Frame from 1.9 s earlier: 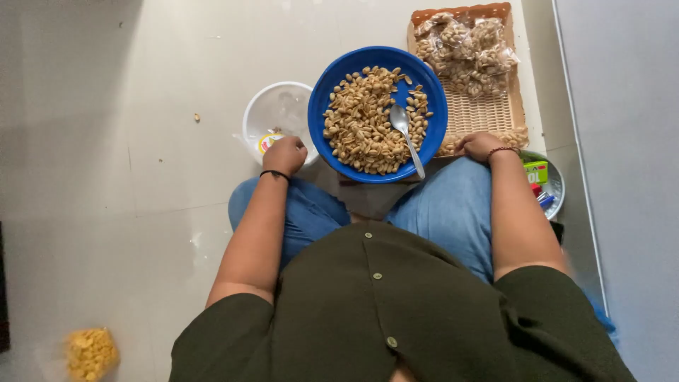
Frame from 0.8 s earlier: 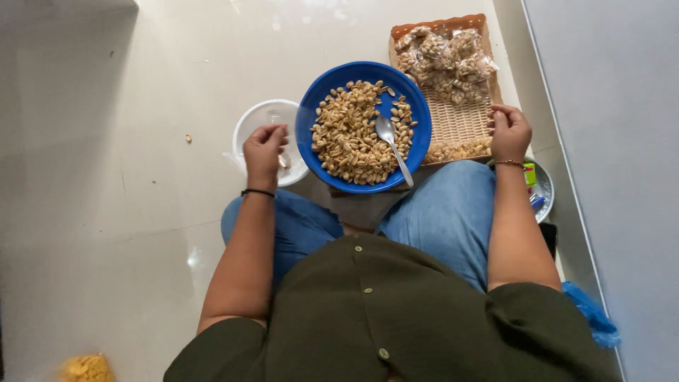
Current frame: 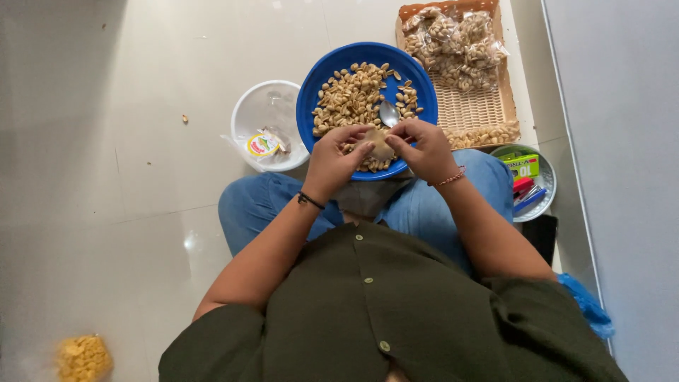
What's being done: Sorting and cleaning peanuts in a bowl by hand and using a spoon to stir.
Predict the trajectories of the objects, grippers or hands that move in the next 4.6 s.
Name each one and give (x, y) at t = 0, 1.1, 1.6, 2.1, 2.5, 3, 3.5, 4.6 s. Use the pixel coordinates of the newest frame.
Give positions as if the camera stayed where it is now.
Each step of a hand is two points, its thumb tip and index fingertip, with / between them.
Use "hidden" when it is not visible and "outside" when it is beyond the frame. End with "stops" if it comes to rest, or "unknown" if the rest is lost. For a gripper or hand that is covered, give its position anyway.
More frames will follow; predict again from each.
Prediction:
metal spoon: (392, 118) (392, 118) (392, 118) (392, 118) (392, 118) (408, 130) (424, 114) (424, 124)
small clear plastic bag: (379, 143) (375, 146) (382, 132) (386, 149) (373, 162) (356, 151) (353, 153) (353, 134)
left hand: (376, 146)/(371, 128) (368, 148)/(370, 145) (377, 143)/(376, 141) (392, 165)/(394, 123) (379, 161)/(380, 152) (366, 150)/(363, 141) (365, 148)/(360, 140) (357, 138)/(354, 128)
right hand: (388, 139)/(388, 135) (382, 151)/(382, 144) (389, 142)/(388, 138) (393, 150)/(385, 143) (375, 162)/(374, 158) (416, 156)/(433, 148) (451, 130)/(451, 122) (468, 112)/(459, 113)

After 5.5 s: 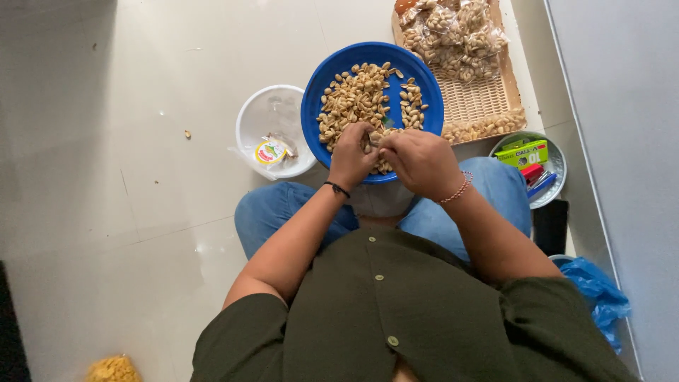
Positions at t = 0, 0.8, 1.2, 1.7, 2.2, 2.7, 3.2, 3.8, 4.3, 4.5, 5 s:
metal spoon: (388, 136) (443, 92) (415, 120) (421, 116) (394, 126) (402, 120) (421, 121) (409, 122) (429, 123) stops
small clear plastic bag: (370, 141) (354, 144) (352, 146) (352, 143) (354, 142) (354, 139) (351, 137) (358, 154) (368, 158) (370, 157) (373, 155)
left hand: (376, 147)/(374, 129) (355, 150)/(354, 133) (353, 149)/(354, 134) (351, 148)/(350, 132) (359, 153)/(352, 128) (355, 144)/(351, 129) (362, 145)/(355, 127) (358, 144)/(361, 144) (360, 141)/(367, 149) (366, 145)/(370, 148) (380, 166)/(380, 147)
right hand: (381, 150)/(382, 147) (475, 95)/(463, 95) (447, 108)/(436, 112) (464, 103)/(451, 105) (421, 110)/(411, 113) (443, 100)/(429, 105) (459, 119)/(452, 116) (413, 136)/(409, 131) (379, 155)/(376, 144) (378, 153)/(378, 139) (383, 155)/(383, 150)

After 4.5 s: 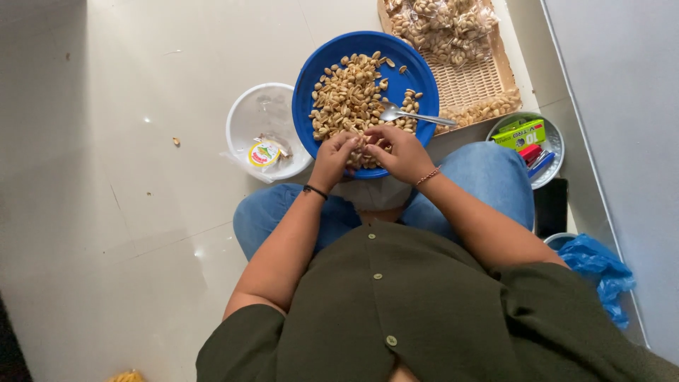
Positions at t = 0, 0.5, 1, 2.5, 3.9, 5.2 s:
small clear plastic bag: (359, 152) (364, 149) (376, 149) (504, 75) stops
left hand: (355, 139)/(360, 141) (371, 160)/(369, 140) (372, 162)/(368, 153) (302, 133)/(299, 129) (267, 117)/(249, 102) (256, 117)/(255, 118)
right hand: (367, 147)/(366, 132) (372, 148)/(372, 142) (363, 157)/(367, 145) (497, 76)/(505, 71) (467, 124)/(468, 117) (477, 114)/(476, 110)

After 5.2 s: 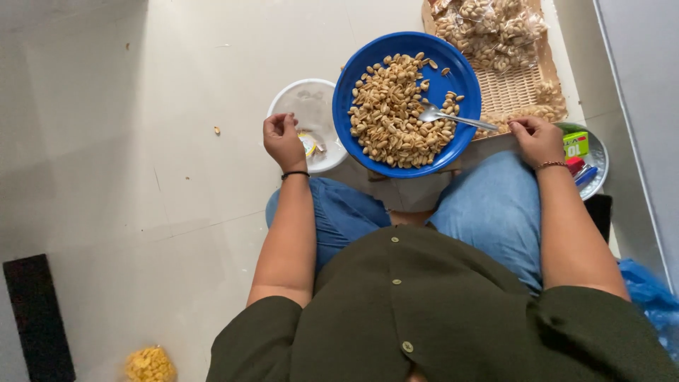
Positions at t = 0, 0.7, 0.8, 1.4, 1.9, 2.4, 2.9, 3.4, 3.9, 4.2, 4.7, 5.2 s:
small clear plastic bag: (296, 120) (372, 124) (383, 128) (393, 140) (391, 135) (397, 150) (387, 147) (391, 161) (392, 163) (389, 166) (391, 167) (381, 158)
left hand: (288, 116)/(287, 117) (358, 130)/(352, 127) (368, 134)/(362, 132) (383, 143)/(382, 138) (404, 157)/(388, 128) (392, 151)/(391, 153) (383, 153)/(378, 162) (398, 173)/(395, 137) (391, 172)/(392, 156) (395, 172)/(392, 156) (390, 177)/(398, 155) (397, 162)/(387, 150)
right hand: (513, 126)/(513, 121) (407, 140)/(396, 132) (399, 142)/(391, 133) (406, 138)/(404, 142) (401, 142)/(403, 152) (397, 151)/(406, 158) (391, 153)/(388, 152) (399, 152)/(391, 152) (394, 165)/(385, 161) (396, 165)/(393, 163) (388, 176)/(395, 161) (406, 153)/(401, 143)

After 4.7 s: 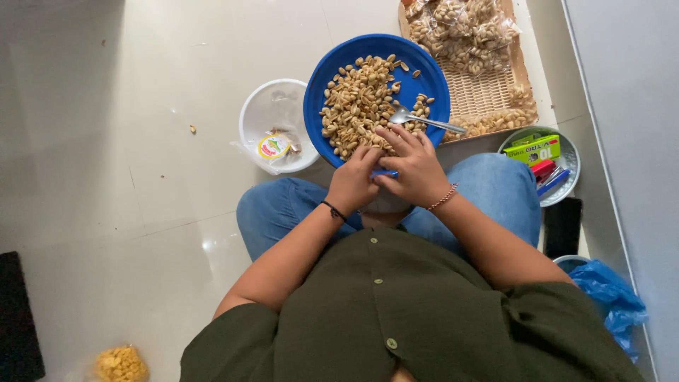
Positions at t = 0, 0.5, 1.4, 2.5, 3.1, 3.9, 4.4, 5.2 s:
metal spoon: (425, 120) (425, 120) (422, 113) (428, 122) (440, 109) (394, 126) (387, 132) (420, 117)
small clear plastic bag: (377, 169) (367, 160) (358, 155) (355, 154) (367, 133) (382, 128) (370, 134) (355, 141)
left hand: (375, 179)/(383, 157) (382, 163)/(372, 152) (375, 157)/(361, 148) (371, 156)/(359, 149) (376, 133)/(363, 125) (395, 132)/(385, 113) (379, 133)/(373, 120) (365, 143)/(357, 130)
right hand: (374, 178)/(380, 163) (391, 155)/(386, 145) (453, 102)/(438, 108) (460, 109)/(444, 114) (490, 92)/(470, 98) (412, 115)/(407, 115) (415, 128)/(410, 126) (456, 100)/(441, 107)

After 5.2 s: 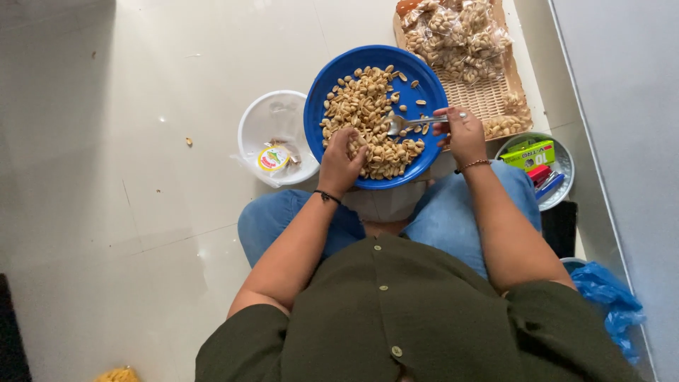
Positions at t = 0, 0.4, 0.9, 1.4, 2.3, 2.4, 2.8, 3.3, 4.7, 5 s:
metal spoon: (419, 122) (414, 126) (409, 124) (412, 121) (386, 138) (389, 134) (412, 122) (413, 121) (424, 119) (438, 119)
small clear plastic bag: (355, 145) (356, 145) (355, 144) (355, 143) (359, 144) (358, 141) (360, 139) (360, 138) (366, 154) (374, 153)
left hand: (365, 147)/(356, 135) (365, 148)/(356, 134) (363, 146)/(355, 133) (363, 146)/(354, 133) (361, 149)/(357, 130) (362, 148)/(356, 130) (370, 143)/(357, 129) (369, 146)/(358, 126) (366, 143)/(369, 143) (364, 138)/(373, 141)
right hand: (453, 105)/(438, 112) (448, 108)/(433, 114) (444, 109)/(428, 115) (448, 110)/(433, 113) (410, 124)/(399, 130) (417, 120)/(406, 127) (459, 102)/(441, 110) (459, 101)/(442, 110) (432, 123)/(434, 120) (386, 154)/(386, 143)

